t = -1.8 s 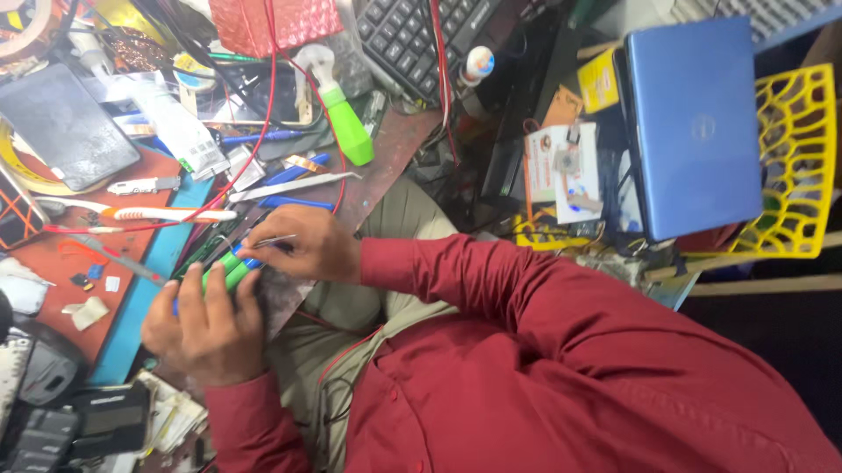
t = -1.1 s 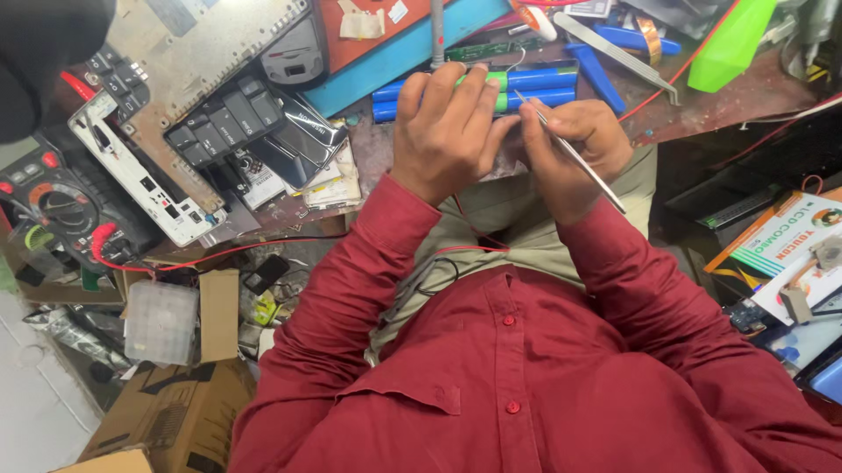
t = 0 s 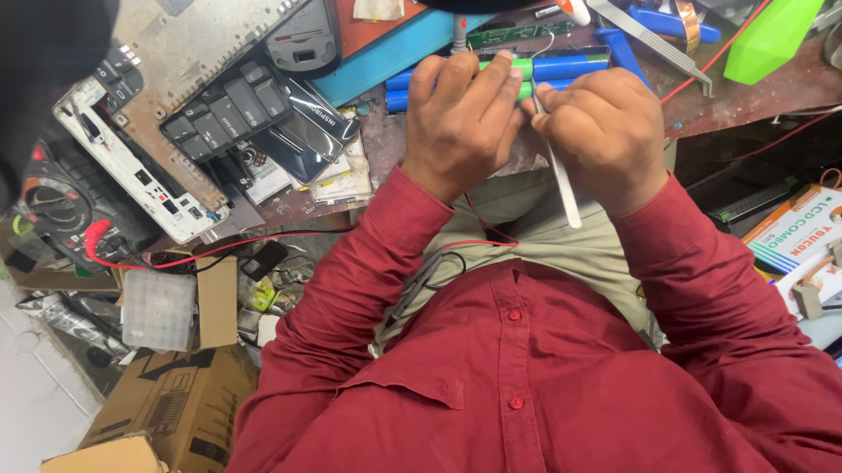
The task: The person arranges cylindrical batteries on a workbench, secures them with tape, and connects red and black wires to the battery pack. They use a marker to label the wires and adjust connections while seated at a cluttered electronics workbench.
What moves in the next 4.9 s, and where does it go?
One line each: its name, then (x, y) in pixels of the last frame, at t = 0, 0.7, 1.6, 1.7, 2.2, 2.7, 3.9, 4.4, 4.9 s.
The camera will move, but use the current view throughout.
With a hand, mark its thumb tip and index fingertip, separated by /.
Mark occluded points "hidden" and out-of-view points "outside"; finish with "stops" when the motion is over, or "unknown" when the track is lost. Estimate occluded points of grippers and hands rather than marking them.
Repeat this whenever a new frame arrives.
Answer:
straight silver tweezers: (556, 160) (549, 150) (539, 158) (540, 158) (532, 161) (540, 172) (538, 168) (531, 178) (521, 181)
left hand: (518, 108)/(512, 66) (516, 112)/(513, 73) (517, 104)/(518, 70) (515, 107)/(518, 72) (516, 114)/(514, 74) (526, 114)/(536, 104) (519, 115)/(534, 107) (531, 123)/(539, 116) (532, 120)/(539, 112)
right hand: (532, 114)/(550, 123) (542, 114)/(540, 99) (546, 119)/(546, 103) (549, 121)/(546, 105) (585, 127)/(573, 107) (571, 93)/(554, 81) (575, 62)/(580, 50) (576, 52)/(569, 40) (579, 57)/(571, 39)

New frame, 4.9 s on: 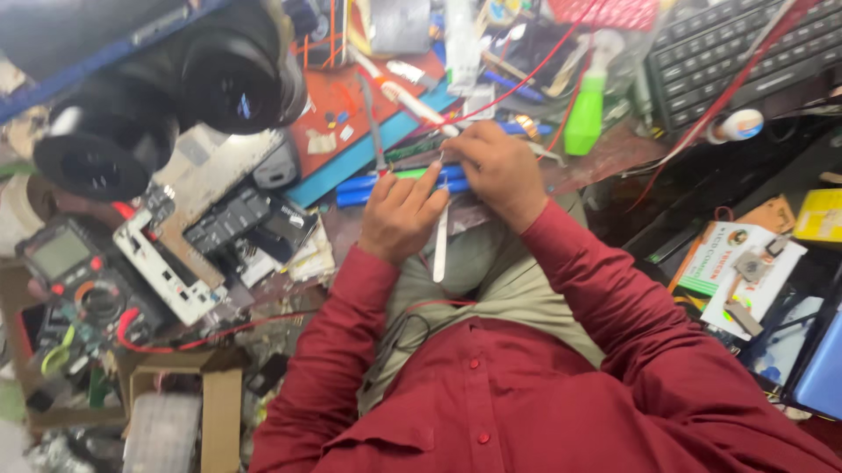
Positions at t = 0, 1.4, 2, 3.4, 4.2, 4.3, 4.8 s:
straight silver tweezers: (441, 240) hidden hidden hidden (316, 122) (316, 122) hidden
grey test probe with red lead: (374, 131) (374, 131) hidden (368, 188) (365, 194) (373, 195) (384, 228)
left hand: (439, 198)/(440, 191) (322, 135)/(324, 140) (392, 131)/(372, 134) (388, 192)/(369, 177) (389, 191)/(369, 177) (389, 199)/(375, 186) (397, 211)/(383, 202)
right hand: (459, 155)/(449, 145) (473, 186)/(466, 183) (471, 185)/(459, 181) (458, 152)/(454, 146) (476, 159)/(465, 143) (477, 165)/(470, 150) (454, 182)/(455, 178)

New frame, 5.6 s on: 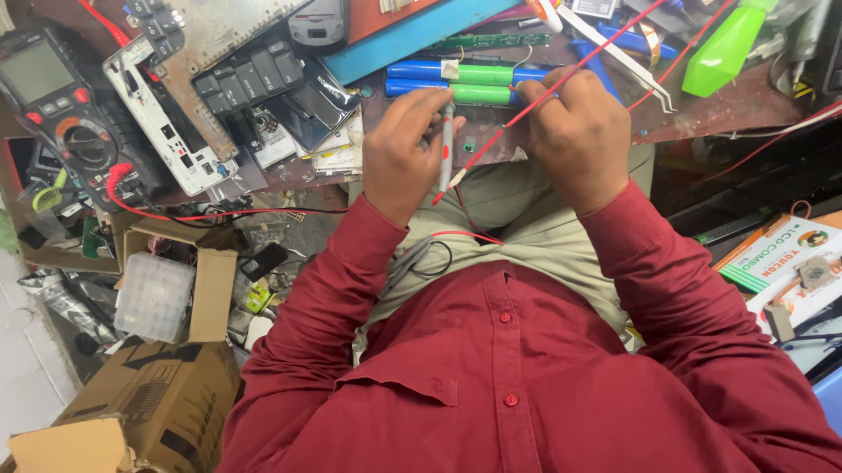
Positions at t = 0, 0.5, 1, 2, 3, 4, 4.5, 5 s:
thin red wire: (674, 66) (674, 66) (674, 66) (649, 103) (671, 109) (659, 117) (657, 109) (647, 111)
left hand: (459, 122)/(448, 91) (436, 121)/(436, 88) (440, 107)/(436, 83) (520, 192)/(529, 195) (534, 179)/(531, 169) (528, 164)/(535, 170) (528, 179)/(536, 169) (532, 163)/(537, 163)
right hand: (530, 110)/(526, 91) (535, 107)/(523, 92) (545, 100)/(524, 72) (569, 180)/(548, 181) (561, 181)/(556, 168) (557, 173)/(558, 171) (553, 168)/(554, 163) (552, 161)/(556, 159)

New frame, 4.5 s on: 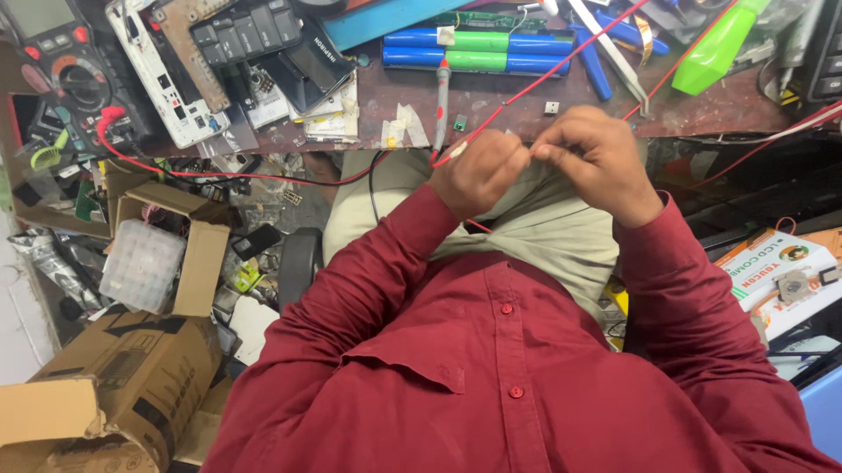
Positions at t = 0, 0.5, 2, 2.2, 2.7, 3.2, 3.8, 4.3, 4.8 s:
thin red wire: (645, 100) (633, 105) (636, 52) (633, 54) (630, 52) (633, 49) (637, 49) (646, 61) (661, 66)
left hand: (515, 161)/(522, 150) (522, 150)/(527, 150) (508, 118)/(506, 61) (513, 120)/(508, 63) (517, 122)/(510, 63) (517, 121)/(511, 66) (513, 120)/(511, 60) (516, 112)/(509, 47) (515, 107)/(503, 48)
right hand: (540, 153)/(541, 148) (540, 147)/(544, 145) (528, 51)/(529, 44) (528, 54)/(530, 47) (534, 64)/(530, 56) (531, 66)/(529, 57) (533, 72)/(530, 62) (532, 69)/(530, 59) (542, 79)/(543, 60)

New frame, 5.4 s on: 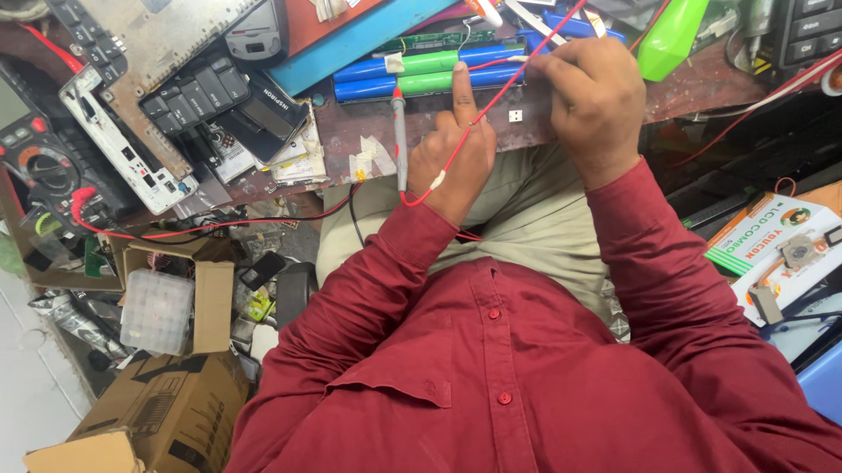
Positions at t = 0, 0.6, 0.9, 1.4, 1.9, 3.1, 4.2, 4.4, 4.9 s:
thin red wire: (579, 42) (619, 54) (620, 52) (620, 52) (618, 53) (566, 75) stops
grey multimeter probes with red and black leads: hidden hidden hidden hidden hidden (379, 288) (379, 325) (389, 315) (389, 312)
left hand: (478, 118)/(455, 63) (482, 113)/(455, 64) (484, 117)/(453, 62) (486, 117)/(457, 59) (487, 124)/(459, 62) (376, 218)/(340, 220) (391, 299)/(388, 261) (410, 281)/(394, 261) (449, 258)/(449, 248)
right hand: (560, 76)/(541, 70) (497, 108)/(502, 75) (492, 101)/(495, 69) (501, 100)/(505, 74) (509, 98)/(516, 82) (566, 260)/(564, 255) (461, 317)/(462, 303) (467, 307)/(460, 288) (477, 286)/(463, 249)

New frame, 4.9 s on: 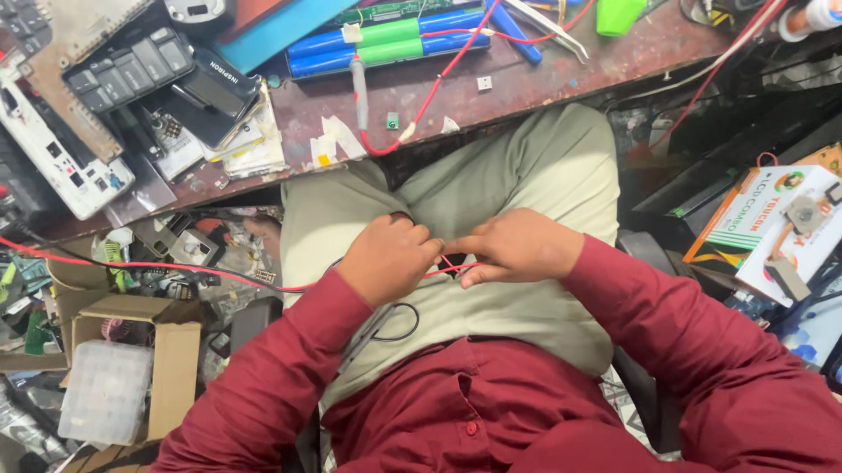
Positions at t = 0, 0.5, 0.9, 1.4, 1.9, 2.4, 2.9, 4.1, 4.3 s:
left hand: (433, 263)/(432, 251) (435, 243)/(418, 238) (418, 223)/(435, 206) (426, 227)/(436, 203) (444, 227)/(440, 176) (442, 227)/(442, 181) (442, 225)/(442, 181) (445, 227)/(445, 193) (441, 224)/(446, 189)
right hand: (467, 287)/(447, 251) (466, 270)/(462, 251) (483, 238)/(458, 236) (468, 234)/(447, 211) (461, 246)/(449, 222) (462, 249)/(455, 229) (464, 230)/(460, 220) (464, 236)/(461, 227) (469, 229)/(457, 220)

